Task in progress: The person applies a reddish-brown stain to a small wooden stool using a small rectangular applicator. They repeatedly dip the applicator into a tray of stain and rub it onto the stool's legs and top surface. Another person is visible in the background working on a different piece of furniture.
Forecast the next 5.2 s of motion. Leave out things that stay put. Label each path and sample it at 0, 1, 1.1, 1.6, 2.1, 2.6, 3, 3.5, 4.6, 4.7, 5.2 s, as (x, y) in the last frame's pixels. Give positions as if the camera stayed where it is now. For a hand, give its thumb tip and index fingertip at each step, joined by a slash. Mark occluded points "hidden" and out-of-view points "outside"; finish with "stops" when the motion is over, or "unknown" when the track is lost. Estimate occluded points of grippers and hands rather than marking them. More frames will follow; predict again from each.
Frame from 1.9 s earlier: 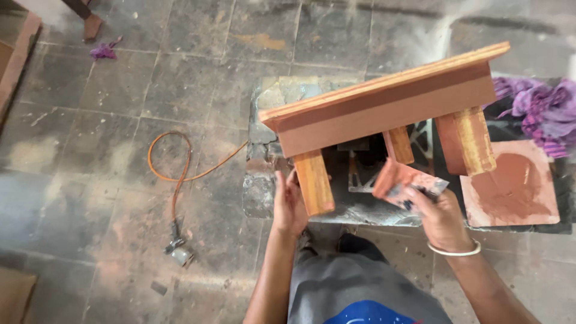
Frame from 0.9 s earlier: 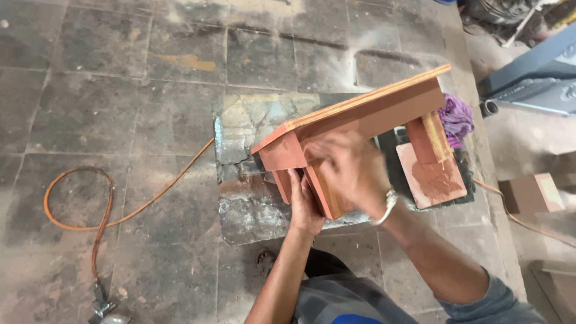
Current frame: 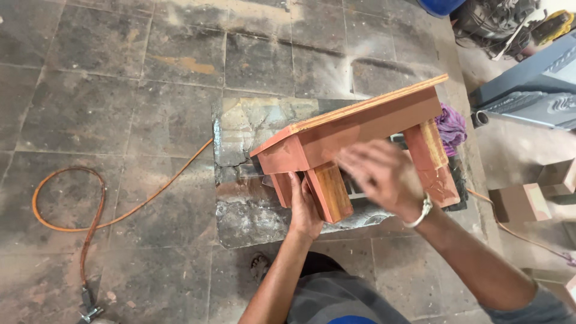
small rectangular applicator (putty scraper): hidden hidden hidden (392, 146) (422, 124) (451, 102) (446, 99) (450, 100) (461, 124) (457, 134) (450, 125)
left hand: (288, 176)/(319, 167) (284, 174)/(320, 167) (287, 174)/(315, 170) (290, 181)/(317, 178) (292, 189)/(326, 183) (354, 195)/(367, 192) (399, 163)/(407, 162) (437, 152)/(431, 150) (422, 147)/(434, 145) (414, 146)/(430, 145) (406, 145)/(427, 146)
right hand: (353, 169)/(340, 155) (329, 180)/(308, 163) (383, 145)/(362, 125) (409, 151)/(396, 137) (345, 159)/(333, 148) (459, 111)/(449, 92) (462, 117)/(458, 97) (455, 101)/(448, 92) (468, 136)/(460, 119) (460, 146)/(459, 126) (459, 130)/(451, 118)

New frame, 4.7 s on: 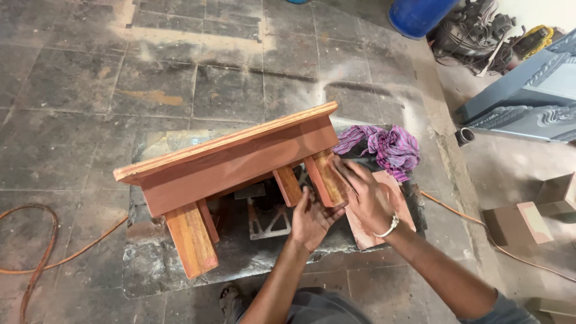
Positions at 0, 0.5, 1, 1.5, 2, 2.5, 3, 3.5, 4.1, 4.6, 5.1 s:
small rectangular applicator (putty scraper): (340, 173) (332, 164) (340, 169) (341, 207) (353, 190) (337, 192) (324, 223) (196, 265) (187, 300) (168, 248) (186, 275)
left hand: (304, 187)/(328, 183) (297, 186)/(328, 184) (294, 186)/(328, 185) (283, 185)/(323, 180) (287, 188)/(323, 185) (285, 195)/(321, 191) (274, 218)/(302, 218) (162, 263)/(216, 246) (157, 261)/(219, 247) (162, 254)/(220, 234) (162, 254)/(223, 238)
right hand: (347, 186)/(339, 165) (341, 168)/(332, 157) (345, 172)/(339, 161) (346, 212)/(335, 200) (362, 196)/(351, 178) (343, 196)/(330, 187) (326, 230)/(318, 220) (211, 282)/(193, 254) (185, 308)/(182, 291) (168, 249)/(162, 230) (198, 281)/(172, 262)

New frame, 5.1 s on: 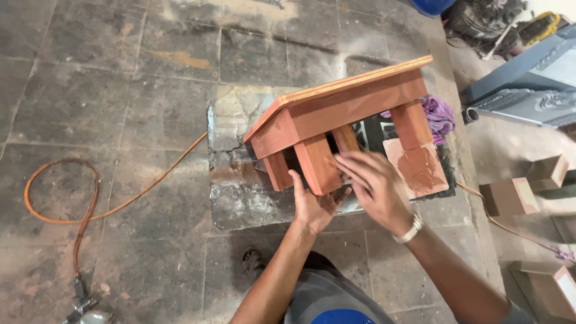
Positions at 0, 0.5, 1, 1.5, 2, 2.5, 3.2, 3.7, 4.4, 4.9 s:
small rectangular applicator (putty scraper): (348, 172) (336, 156) (343, 200) (324, 191) (369, 180) (353, 148) (351, 158) (340, 143) (344, 153) (345, 152)
left hand: (286, 172)/(332, 164) (285, 175)/(330, 167) (285, 177)/(332, 168) (277, 182)/(323, 169) (281, 184)/(317, 176) (290, 171)/(311, 156) (318, 168)/(325, 155) (318, 171)/(323, 160) (320, 169)/(325, 158) (320, 171)/(319, 164)
right hand: (356, 177)/(338, 160) (346, 166)/(338, 148) (345, 201)/(335, 190) (321, 191)/(320, 180) (375, 182)/(374, 176) (354, 153)/(345, 141) (357, 164)/(350, 151) (345, 148)/(336, 137) (350, 169)/(344, 152) (347, 157)/(342, 149)

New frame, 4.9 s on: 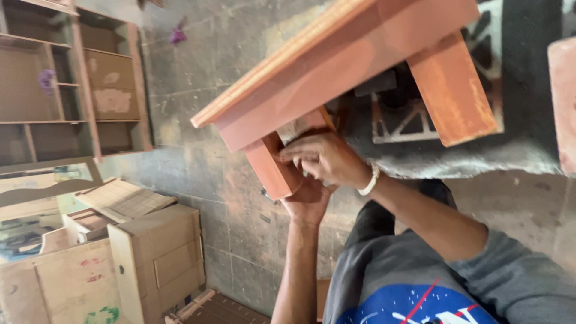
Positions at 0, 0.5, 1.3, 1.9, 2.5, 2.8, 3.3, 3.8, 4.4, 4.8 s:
small rectangular applicator (putty scraper): (292, 157) (358, 141) (406, 93) hidden hidden hidden hidden hidden hidden (404, 151)
left hand: (280, 175)/(303, 155) (282, 177)/(300, 159) (346, 157)/(362, 152) (345, 157)/(361, 150) (333, 157)/(350, 152) (332, 153)/(349, 150) (329, 150)/(343, 148) (319, 157)/(334, 154) (324, 163)/(339, 162) (353, 169)/(367, 172)
right hand: (300, 161)/(284, 156) (357, 141)/(351, 134) (416, 93)/(404, 75) (404, 91)/(400, 84) (426, 90)/(422, 80) (407, 83)/(404, 71) (399, 105)/(399, 96) (393, 67)/(399, 59) (403, 75)/(404, 65) (423, 154)/(415, 146)

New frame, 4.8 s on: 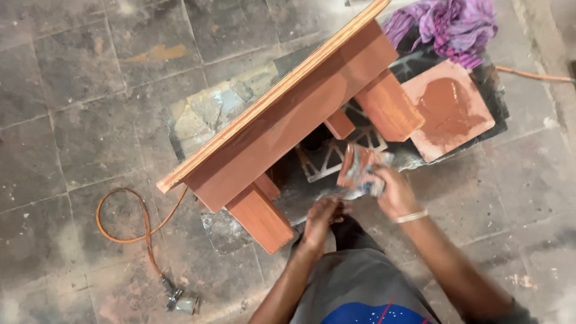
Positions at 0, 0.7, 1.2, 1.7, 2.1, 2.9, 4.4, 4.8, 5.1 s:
small rectangular applicator (putty scraper): (363, 169) (387, 203) (358, 180) (348, 183) (355, 184) (347, 186) (320, 222) (277, 266) (266, 244)
left hand: (332, 197)/(342, 196) (357, 204)/(372, 190) (335, 192)/(339, 165) (328, 194)/(329, 172) (335, 195)/(336, 172) (329, 199)/(326, 175) (296, 230)/(309, 203) (250, 259)/(271, 231) (235, 239)/(251, 221)
right hand: (380, 167)/(370, 162) (464, 188)/(439, 184) (436, 86)/(429, 41) (392, 64)/(398, 23) (390, 51)/(390, 6) (414, 30)/outside (332, 115)/(325, 61) (337, 246)/(268, 264) (320, 256)/(274, 243)

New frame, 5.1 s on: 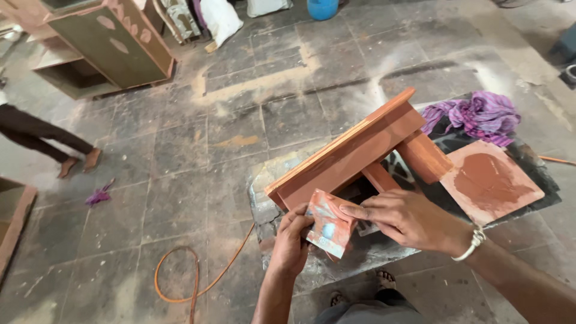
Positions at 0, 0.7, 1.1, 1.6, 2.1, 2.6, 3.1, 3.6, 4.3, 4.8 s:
small rectangular applicator (putty scraper): (331, 223) (314, 219) (311, 223) (300, 217) (288, 230) (276, 236) (268, 244) (265, 251) (276, 273) (297, 258)
left hand: (310, 217)/(322, 205) (296, 213)/(310, 200) (290, 218)/(302, 204) (282, 218)/(294, 201) (269, 231)/(280, 214) (259, 240)/(267, 224) (253, 251)/(260, 234) (249, 259)/(256, 241) (257, 269)/(272, 246) (280, 253)/(294, 234)
right hand: (373, 226)/(341, 209) (359, 149)/(374, 109) (370, 127)/(387, 90) (337, 153)/(351, 114) (342, 158)/(354, 116) (301, 191)/(311, 145) (311, 176)/(316, 138) (279, 209)/(266, 177) (291, 211)/(261, 192) (365, 161)/(339, 132)

